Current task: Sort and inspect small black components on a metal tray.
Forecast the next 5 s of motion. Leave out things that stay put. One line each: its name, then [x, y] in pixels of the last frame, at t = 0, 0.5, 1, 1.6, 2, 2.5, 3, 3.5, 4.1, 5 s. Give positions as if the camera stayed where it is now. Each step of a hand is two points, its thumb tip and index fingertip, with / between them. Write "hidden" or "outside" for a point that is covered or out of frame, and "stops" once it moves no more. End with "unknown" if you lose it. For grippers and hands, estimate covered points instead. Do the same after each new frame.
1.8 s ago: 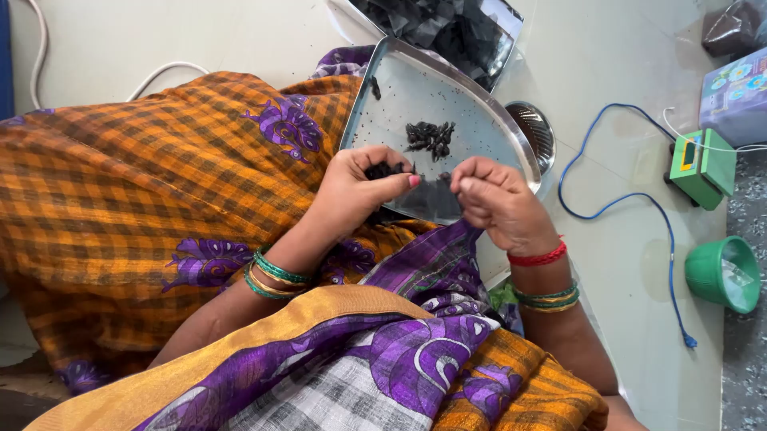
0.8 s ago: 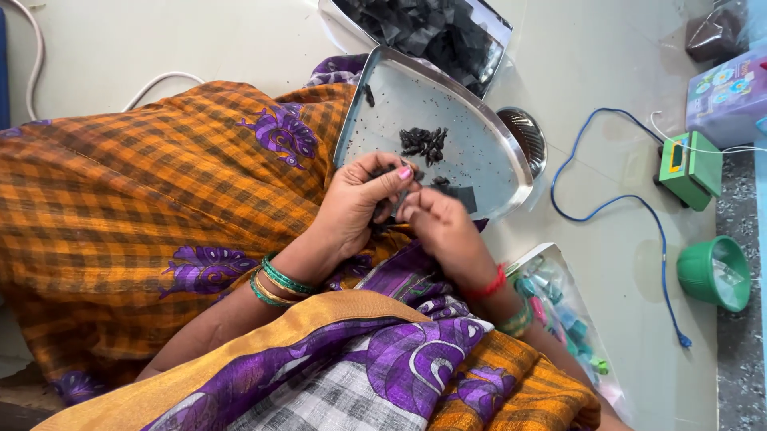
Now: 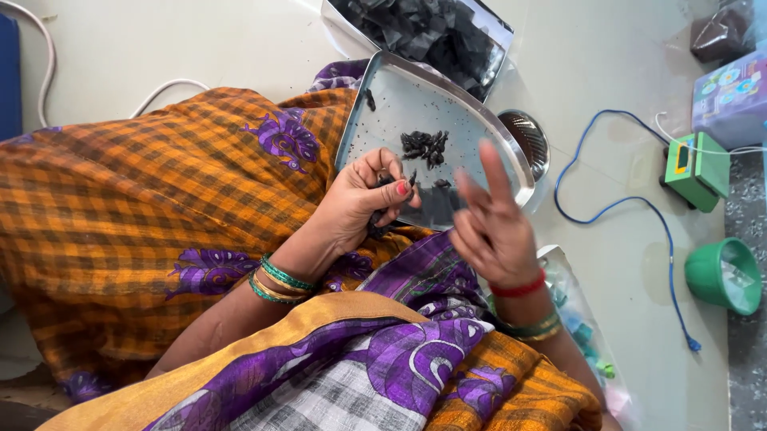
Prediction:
strung bunch of black fabric buds: [382, 201] [380, 202] [370, 200] [381, 207] [368, 205] [378, 189] [372, 206] [373, 205] [377, 194] [365, 181]
left hand: [405, 183]/[396, 179] [394, 173]/[397, 168] [385, 166]/[390, 159] [395, 170]/[405, 156] [390, 159]/[393, 158] [407, 189]/[404, 184] [398, 168]/[400, 167] [402, 178]/[401, 175] [404, 164]/[406, 164] [423, 205]/[422, 203]
right hand: [483, 208]/[488, 148] [433, 216]/[404, 187] [479, 261]/[448, 259] [433, 223]/[400, 191] [610, 192]/[601, 207] [456, 158]/[458, 155] [443, 172]/[448, 155] [427, 198]/[423, 187] [413, 216]/[407, 217] [454, 165]/[451, 167]

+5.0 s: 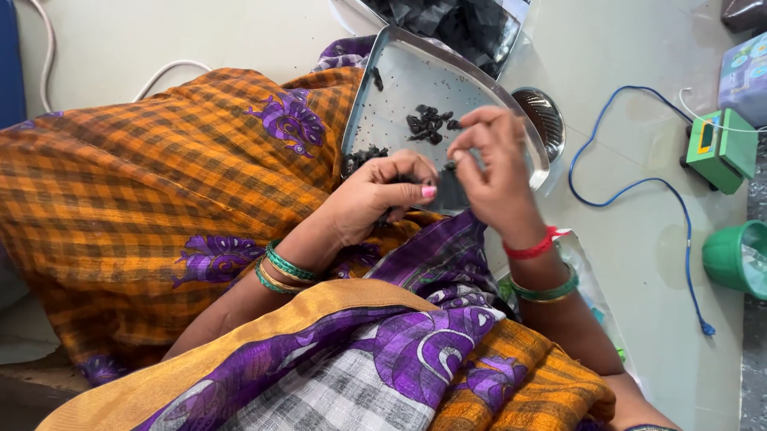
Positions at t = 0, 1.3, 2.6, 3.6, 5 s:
strung bunch of black fabric buds: [369, 168] [385, 181] [383, 193] [374, 187] [386, 176]
left hand: [429, 190]/[428, 189] [414, 167]/[405, 165] [402, 164]/[412, 153] [403, 158]/[401, 157] [412, 167]/[413, 164]
right hand: [461, 148]/[457, 150] [434, 206]/[435, 126] [440, 208]/[408, 178] [436, 139]/[441, 128] [416, 172]/[410, 176]

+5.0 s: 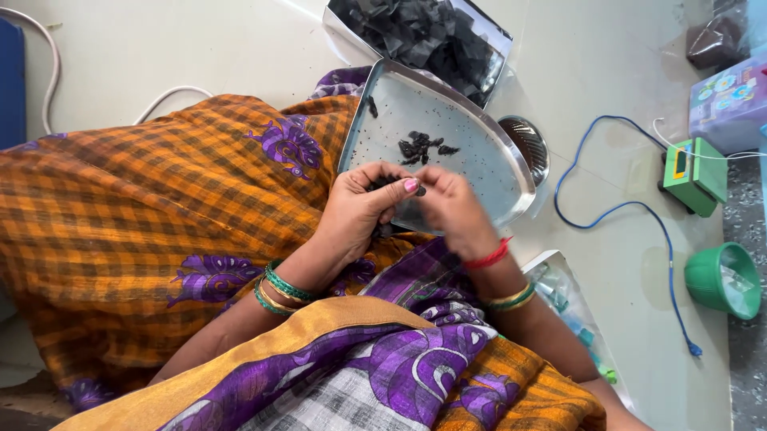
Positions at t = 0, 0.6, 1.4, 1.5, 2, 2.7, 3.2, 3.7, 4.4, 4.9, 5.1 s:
strung bunch of black fabric buds: [383, 192] [378, 208] [369, 211] [370, 211] [369, 211] [371, 180] [347, 160] [341, 144] [378, 132] [382, 144] [388, 159]
steel tray: [430, 150] [430, 150] [430, 150] [430, 150] [430, 150] [430, 150] [428, 107] [504, 102] stops
small black fabric bud: hidden [447, 147] [447, 147] [447, 147] [423, 179] [465, 168] [516, 133] [569, 99] [407, 112] hidden hidden
left hand: [408, 183]/[410, 180] [406, 184]/[410, 186] [387, 164]/[386, 167] [390, 167]/[388, 170] [398, 172]/[400, 164] [383, 163]/[378, 163] [328, 118]/[329, 117] [300, 91]/[303, 87] [400, 120]/[396, 120] [411, 141]/[407, 142] [417, 173]/[407, 166]
right hand: [413, 188]/[407, 192] [453, 183]/[448, 186] [446, 187]/[441, 185] [450, 172]/[450, 153] [435, 180]/[436, 169] [472, 170]/[461, 164] [517, 141]/[507, 132] [565, 108]/[565, 94] [419, 130]/[422, 118] [445, 153]/[438, 158] [435, 145]/[429, 147]

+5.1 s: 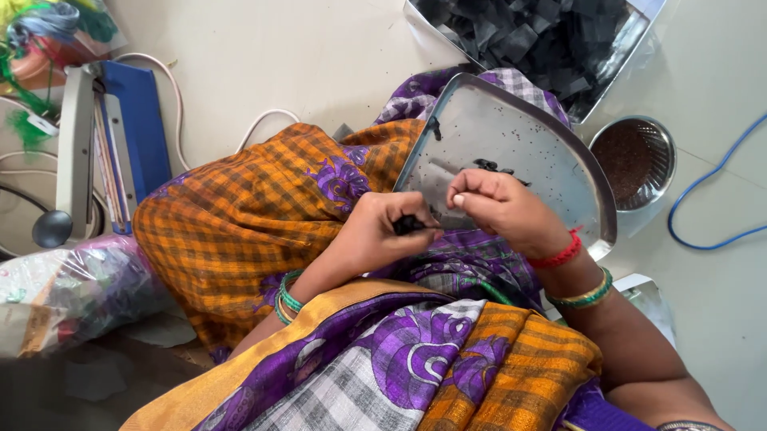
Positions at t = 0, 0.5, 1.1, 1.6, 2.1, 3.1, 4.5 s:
strung bunch of black fabric buds: [407, 224] [412, 223] [415, 214] [403, 208] [420, 216] [397, 208] [373, 185]
left hand: [435, 236]/[426, 229] [429, 217]/[417, 216] [426, 208]/[427, 202] [412, 185]/[410, 183] [439, 221]/[433, 218] [417, 203]/[408, 197] [374, 161]/[381, 145]
right hand: [459, 201]/[452, 203] [464, 194]/[454, 200] [444, 188]/[435, 190] [432, 225]/[425, 228] [466, 191]/[463, 186] [435, 240]/[437, 157] [414, 200]/[377, 182]

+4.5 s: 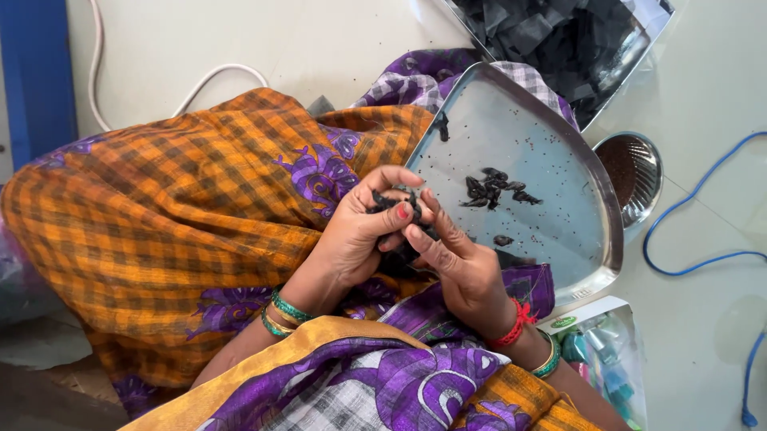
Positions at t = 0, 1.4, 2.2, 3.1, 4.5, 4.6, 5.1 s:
strung bunch of black fabric buds: [400, 230] [414, 250] [411, 260] [413, 254] [408, 263] stops
left hand: [406, 203]/[414, 183] [422, 213]/[422, 210] [426, 232]/[426, 222] [435, 247]/[432, 239] [428, 238]/[428, 234] [413, 227]/[410, 219] [410, 225]/[414, 218]
right hand: [439, 247]/[407, 229] [492, 188]/[491, 180] [435, 253]/[436, 244] [469, 224]/[466, 223] [432, 276]/[437, 219] [436, 276]/[427, 239] [531, 279]/[514, 249]

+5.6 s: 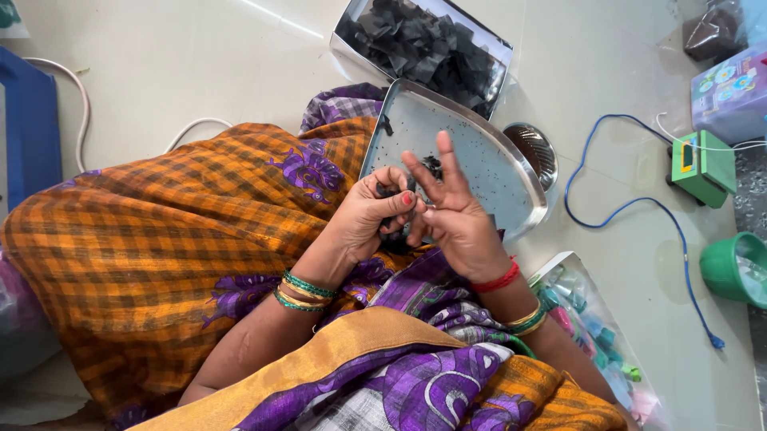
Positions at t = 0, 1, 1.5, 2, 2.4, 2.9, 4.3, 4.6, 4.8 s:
left hand: [408, 194]/[403, 188] [408, 191]/[410, 188] [391, 175]/[390, 177] [398, 177]/[402, 176] [403, 182]/[404, 179] [402, 176]/[400, 173] [398, 190]/[391, 182] [405, 193]/[401, 186] [387, 179]/[392, 164]
right hand: [426, 214]/[444, 136] [575, 215]/[586, 189] [447, 170]/[442, 160] [439, 174]/[439, 168] [442, 182]/[437, 163] [446, 189]/[441, 190] [447, 265]/[423, 258] [430, 227]/[436, 157] [432, 233]/[403, 198]

